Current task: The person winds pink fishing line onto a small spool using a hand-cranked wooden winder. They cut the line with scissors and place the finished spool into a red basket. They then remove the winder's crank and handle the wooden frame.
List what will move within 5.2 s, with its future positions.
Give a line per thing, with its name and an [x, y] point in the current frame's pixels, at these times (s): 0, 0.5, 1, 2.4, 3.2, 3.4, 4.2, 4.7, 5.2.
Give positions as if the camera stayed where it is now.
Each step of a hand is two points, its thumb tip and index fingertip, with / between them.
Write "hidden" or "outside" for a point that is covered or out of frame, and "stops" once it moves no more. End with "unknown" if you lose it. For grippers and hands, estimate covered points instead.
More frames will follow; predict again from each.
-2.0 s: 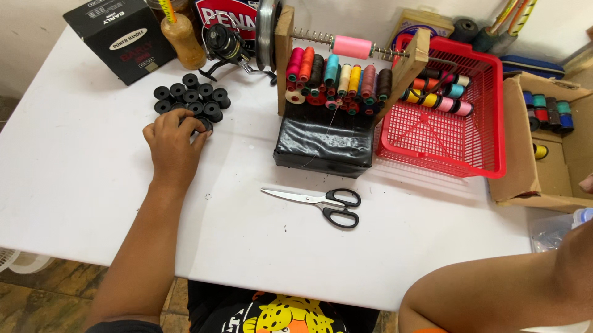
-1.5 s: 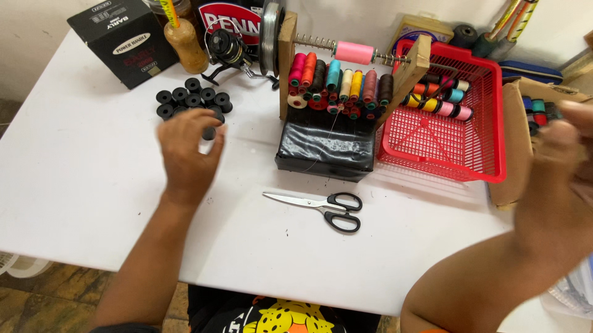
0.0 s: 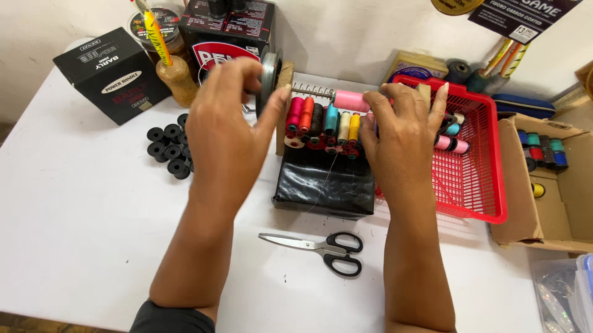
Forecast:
left hand: [289, 94]/[268, 84] [334, 133]/[317, 140] [344, 148]/[334, 152] [345, 156]/[333, 158] [340, 156]/[330, 160] [341, 158]/[331, 162] [341, 161]/[332, 162] [342, 161]/[333, 163] [341, 156]/[331, 161]
right hand: [373, 120]/[367, 105] [372, 120]/[372, 104] [376, 122]/[370, 105] [371, 119]/[370, 87] [384, 131]/[370, 103] [373, 118]/[367, 98] [369, 119]/[365, 92] [373, 121]/[367, 101] [384, 133]/[373, 103]

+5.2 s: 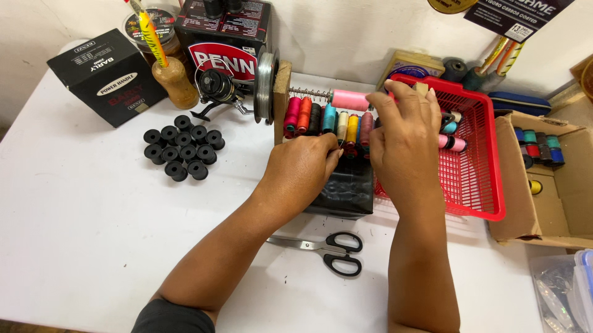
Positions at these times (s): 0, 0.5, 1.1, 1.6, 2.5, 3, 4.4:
large black spool of clear fishing line: [264, 88] [264, 88] [264, 88] [264, 88] [264, 88] [263, 84] [212, 100]
left hand: [339, 155]/[329, 160] [339, 148]/[330, 153] [341, 148]/[348, 125] [339, 145]/[347, 123] [340, 158]/[339, 149] [259, 117]/[245, 98] [209, 125]/[195, 131]
right hand: [381, 132]/[371, 101] [370, 116]/[366, 90] [368, 124]/[358, 102] [364, 120]/[360, 89] [363, 127]/[350, 96] [375, 131]/[370, 90] [535, 188]/[539, 145]

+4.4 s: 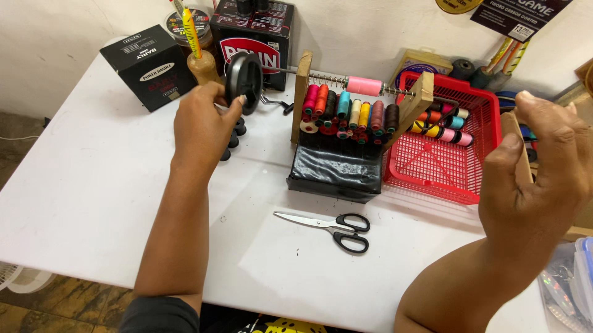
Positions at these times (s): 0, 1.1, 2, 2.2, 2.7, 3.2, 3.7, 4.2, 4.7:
large black spool of clear fishing line: [244, 82] [274, 137] [300, 132] stops
metal crank rod: [394, 92] [394, 92] [404, 92] [410, 92] [411, 94] [437, 100] [451, 102] [461, 103] [478, 105]
metal coil spring: [326, 79] [326, 79] [326, 79] [344, 84] stops
left hand: [240, 104]/[228, 109] [266, 163]/[261, 151] [325, 109]/[324, 83] [340, 107]/[344, 76] [347, 106]/[336, 86] [346, 105]/[334, 85] [344, 105]/[334, 86] stops
right hand: [518, 143]/[520, 105] [529, 144]/[527, 109] [453, 105]/[445, 108] [454, 105]/[448, 114] [453, 106]/[446, 110] [480, 114]/[472, 111] [491, 113]/[483, 116] [521, 118]/[516, 121] [553, 124]/[551, 124]

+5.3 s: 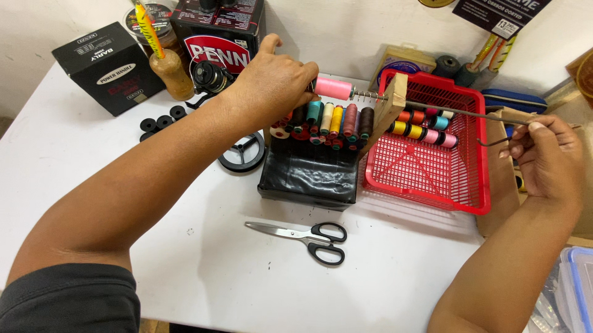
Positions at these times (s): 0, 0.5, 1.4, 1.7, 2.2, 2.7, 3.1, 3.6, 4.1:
pink thread spool: [334, 88] [334, 88] [334, 88] [334, 88] [334, 88] [334, 88] [333, 89] [293, 52] [297, 86]
metal coil spring: [311, 85] hidden hidden hidden hidden [301, 172] stops
metal washer: hidden hidden [334, 187] [323, 180] stops
left hand: [318, 101]/[300, 85] [315, 96]/[296, 95] [338, 191]/[321, 178] [330, 193]/[316, 166] [320, 180]/[312, 168] [326, 118]/[322, 106] [324, 96]/[323, 80] [291, 66]/[281, 51] [295, 96]/[291, 81]

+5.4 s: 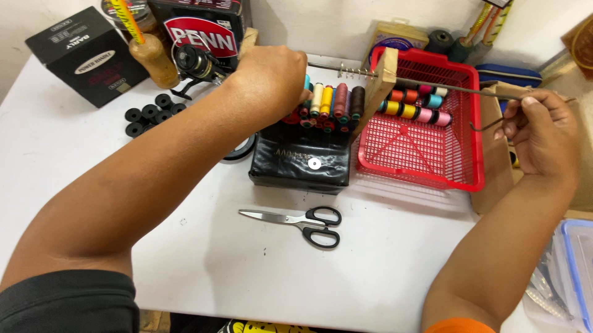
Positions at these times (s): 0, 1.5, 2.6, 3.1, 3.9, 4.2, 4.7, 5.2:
dark brown thread spool: [357, 102] [357, 102] [357, 97] [308, 153] [354, 104] stops
left hand: [310, 100]/[291, 75] [256, 135]/[250, 116] [233, 135]/[230, 116] [236, 140]/[234, 119] [231, 126]/[225, 107] [221, 131]/[214, 117] [264, 171]/[269, 149] [186, 43]/[170, 38]
right hand: [523, 103]/[522, 108] [553, 126]/[545, 124] [353, 118]/[363, 104] [314, 177]/[312, 171] [345, 122]/[356, 99] [361, 99]/[357, 96] [346, 176]/[339, 155] [349, 167]/[349, 144]

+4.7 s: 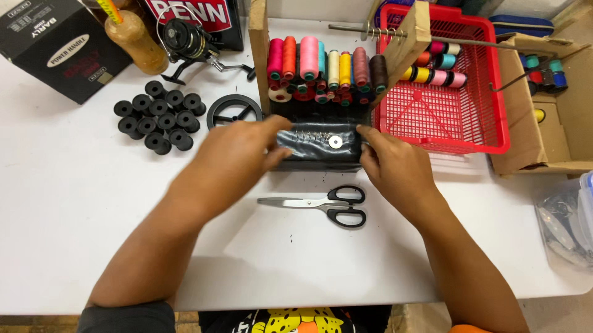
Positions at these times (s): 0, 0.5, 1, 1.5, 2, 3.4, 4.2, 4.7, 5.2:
navy thread spool: hidden hidden hidden hidden hidden hidden [329, 27] outside outside
left hand: [287, 157]/[289, 132] [181, 14]/[162, 9] outside/[307, 21] outside/[324, 55] outside/[323, 61] [305, 7]/[320, 59] outside/[327, 17] outside outside
right hand: [371, 153]/[361, 131] [373, 143]/[372, 118] [340, 123]/[328, 106] [344, 127]/[322, 98] [341, 129]/[321, 101] [317, 89]/[330, 78] [332, 86]/[327, 88] [308, 105]/[322, 103] [338, 68]/[345, 46]

